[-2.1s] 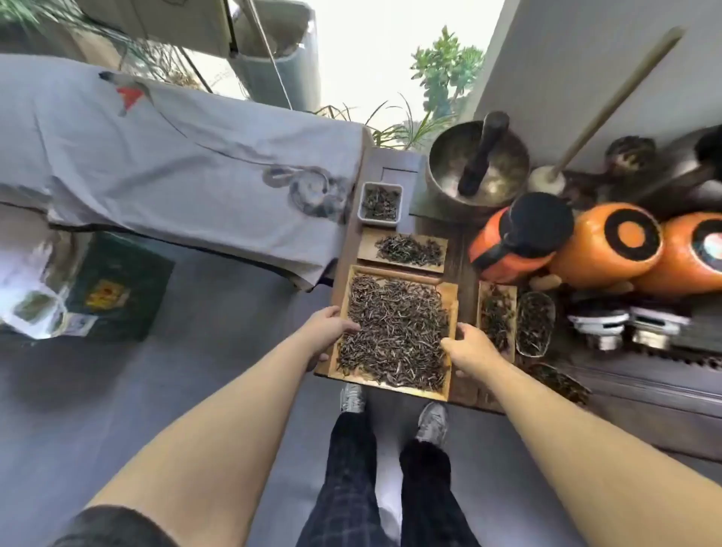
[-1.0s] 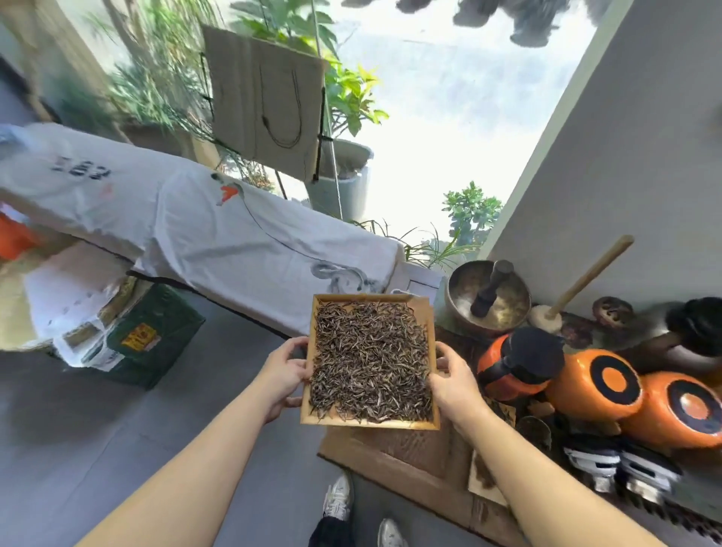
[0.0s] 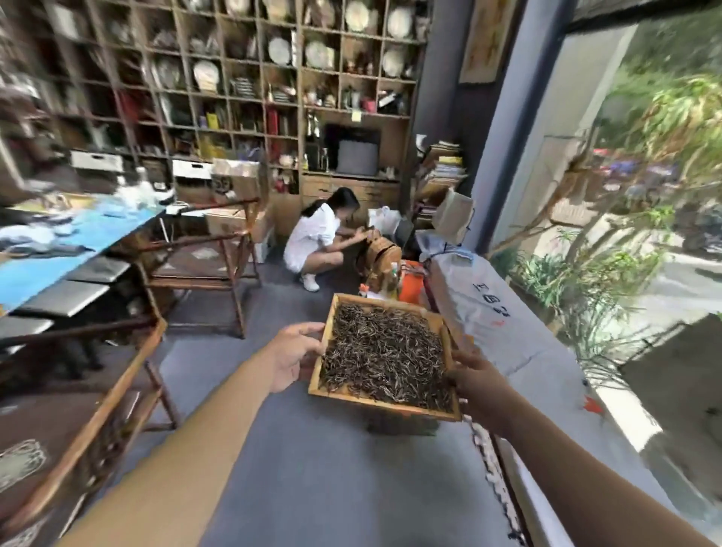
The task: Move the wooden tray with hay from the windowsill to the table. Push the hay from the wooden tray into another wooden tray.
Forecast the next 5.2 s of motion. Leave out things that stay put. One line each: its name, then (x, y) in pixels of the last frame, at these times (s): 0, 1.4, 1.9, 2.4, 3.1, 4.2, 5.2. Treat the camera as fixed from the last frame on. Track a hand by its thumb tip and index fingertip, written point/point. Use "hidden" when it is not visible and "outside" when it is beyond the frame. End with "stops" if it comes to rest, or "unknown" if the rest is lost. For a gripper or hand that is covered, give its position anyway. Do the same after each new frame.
square wooden tray: (386, 356) (153, 185) (97, 175) (45, 181) outside outside outside
pile of hay (dried tea leaves): (385, 356) (152, 185) (97, 175) (44, 181) outside outside outside
left hand: (321, 358)/(333, 333) (115, 199)/(113, 187) (63, 185)/(58, 179) (21, 193)/(6, 189) outside outside outside
right hand: (445, 381)/(438, 358) (191, 182)/(178, 175) (133, 174)/(121, 168) (73, 173)/(58, 168) outside outside outside

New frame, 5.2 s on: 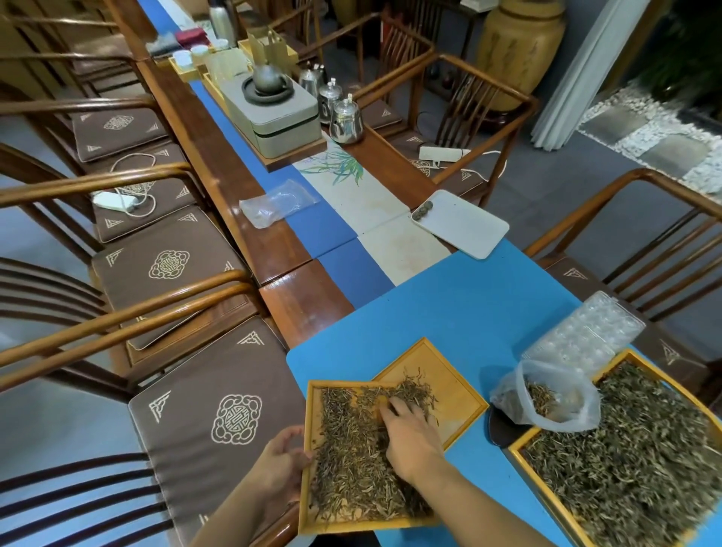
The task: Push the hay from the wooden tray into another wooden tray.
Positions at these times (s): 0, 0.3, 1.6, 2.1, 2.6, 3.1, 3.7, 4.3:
square wooden tray: (368, 456) (370, 459) (376, 456) stops
pile of hay (dried tea leaves): (361, 453) (365, 458) (371, 453) (379, 453) (385, 448) stops
left hand: (308, 464)/(315, 442) (313, 469)/(320, 444) (317, 462)/(323, 441) stops
right hand: (400, 443)/(383, 398) (376, 444)/(352, 397) (397, 444)/(394, 398) (414, 442)/(399, 396) (418, 435)/(403, 387) (428, 423)/(412, 379) (416, 433)/(398, 383) (414, 433)/(398, 388)

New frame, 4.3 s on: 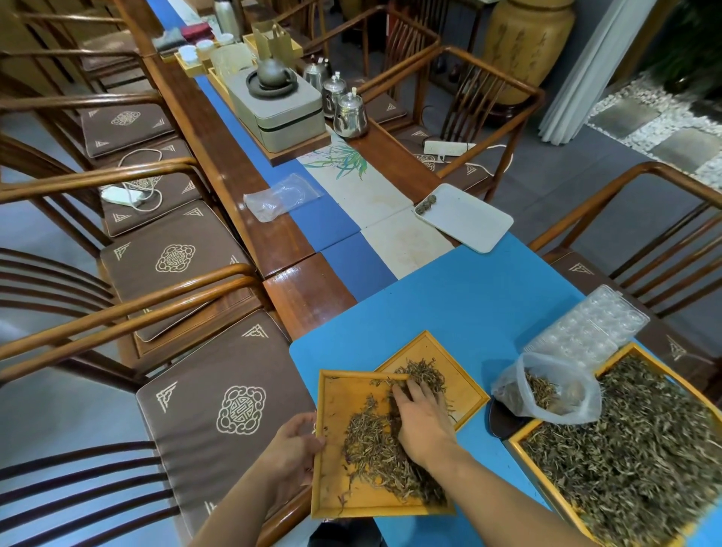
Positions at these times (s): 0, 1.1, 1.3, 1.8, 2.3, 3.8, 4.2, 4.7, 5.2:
square wooden tray: (380, 443) (386, 441) (384, 440) (379, 439) (382, 444) (381, 450) (376, 444) (368, 445) (365, 442)
pile of hay (dried tea leaves): (390, 440) (396, 436) (393, 435) (391, 435) (401, 439) (402, 445) (400, 441) (397, 435) (404, 413)
right hand: (414, 423)/(399, 379) (416, 433)/(397, 386) (417, 430)/(393, 381) (419, 426)/(390, 387) (426, 422)/(405, 379) (423, 433)/(403, 392) (420, 434)/(389, 406) (416, 435)/(397, 393) (400, 456)/(368, 428)

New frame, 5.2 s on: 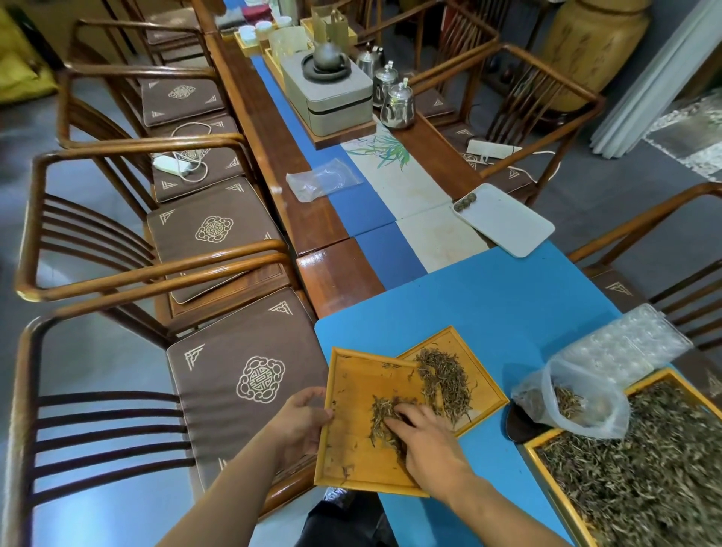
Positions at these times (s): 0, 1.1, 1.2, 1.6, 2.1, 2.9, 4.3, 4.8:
pile of hay (dried tea leaves): (422, 400) (429, 388) (433, 388) (430, 384) (440, 379) (442, 376) (441, 374) (448, 383)
left hand: (332, 417)/(336, 401) (324, 422)/(333, 404) (324, 421)/(333, 404) (324, 419)/(331, 401) (325, 413)/(333, 395) (322, 420)/(331, 403) (315, 415)/(321, 397) (317, 415)/(324, 398)
right hand: (414, 441)/(385, 410) (433, 420)/(408, 389) (433, 428)/(409, 394) (435, 414)/(411, 380) (437, 426)/(416, 385) (423, 415)/(400, 373) (438, 422)/(419, 386) (445, 414)/(428, 375)

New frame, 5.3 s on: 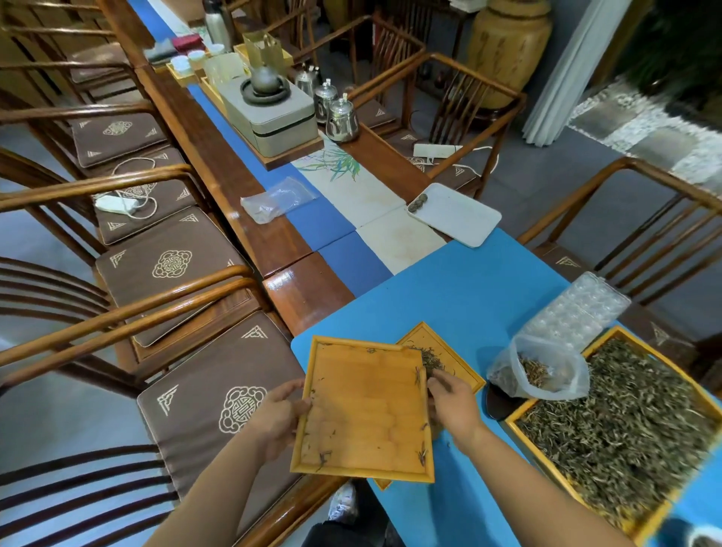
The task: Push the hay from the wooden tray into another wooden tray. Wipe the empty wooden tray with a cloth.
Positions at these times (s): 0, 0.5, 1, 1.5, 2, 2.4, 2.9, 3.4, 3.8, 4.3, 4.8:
square wooden tray: (365, 408) (426, 387) (526, 477) outside (557, 540) (503, 494) (424, 421) (377, 384) (365, 393) (360, 415) (358, 417)
gray cloth: hidden hidden outside outside outside outside (516, 462) (416, 435) (410, 411) (415, 363) (400, 425)
left hand: (308, 405)/(314, 386) (372, 361)/(379, 347) (470, 414)/(484, 407) (526, 486)/(538, 471) (494, 481)/(501, 463) (442, 449)/(453, 434) (367, 392)/(376, 380) (327, 378)/(334, 366) (314, 389)/(317, 372) (304, 406)/(311, 389) (302, 408)/(308, 390)
right hand: (432, 380)/(430, 373) (501, 404)/(483, 392) outside/(629, 534) outside outside outside (515, 482)/(515, 449) (429, 436)/(407, 425) (427, 411)/(402, 400) (433, 368)/(412, 355) (417, 427)/(391, 419)

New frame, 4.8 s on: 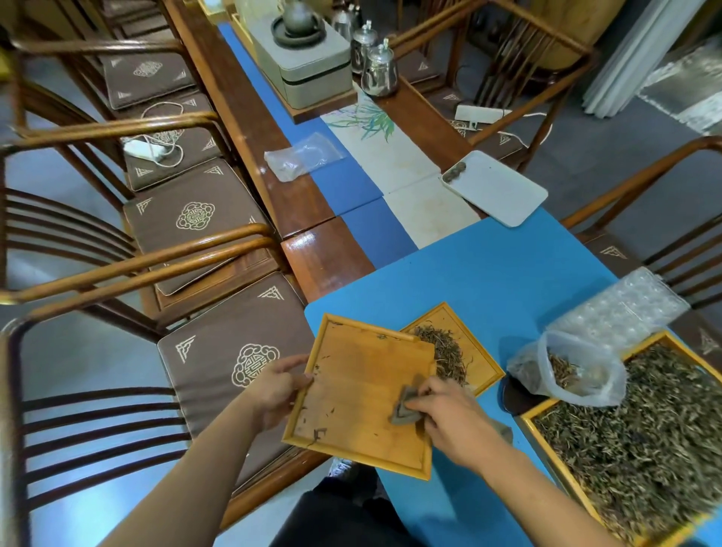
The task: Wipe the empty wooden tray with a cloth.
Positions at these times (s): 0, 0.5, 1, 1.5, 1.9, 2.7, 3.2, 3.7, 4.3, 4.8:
square wooden tray: (365, 395) (372, 403) (374, 406) (372, 401) (374, 396) (383, 397) (386, 378) (380, 370) (378, 364) (367, 362)
gray cloth: (408, 406) (401, 341) (355, 337) (414, 337) (374, 337) (362, 328) (349, 364) (360, 400) (345, 382) (406, 397)
left hand: (309, 378)/(317, 360) (315, 383)/(324, 363) (319, 383)/(328, 364) (322, 382)/(327, 362) (322, 379)/(327, 361) (336, 372)/(340, 355) (335, 371)/(342, 353) (334, 363)/(338, 345) (329, 359)/(338, 350) (316, 356)/(324, 347)
right hand: (426, 415)/(399, 402) (420, 355)/(399, 334) (370, 343)/(361, 343) (430, 352)/(420, 351) (392, 351)/(372, 341) (373, 341)/(361, 324) (356, 378)/(341, 357) (375, 415)/(346, 401) (357, 399)/(335, 385) (424, 406)/(393, 399)

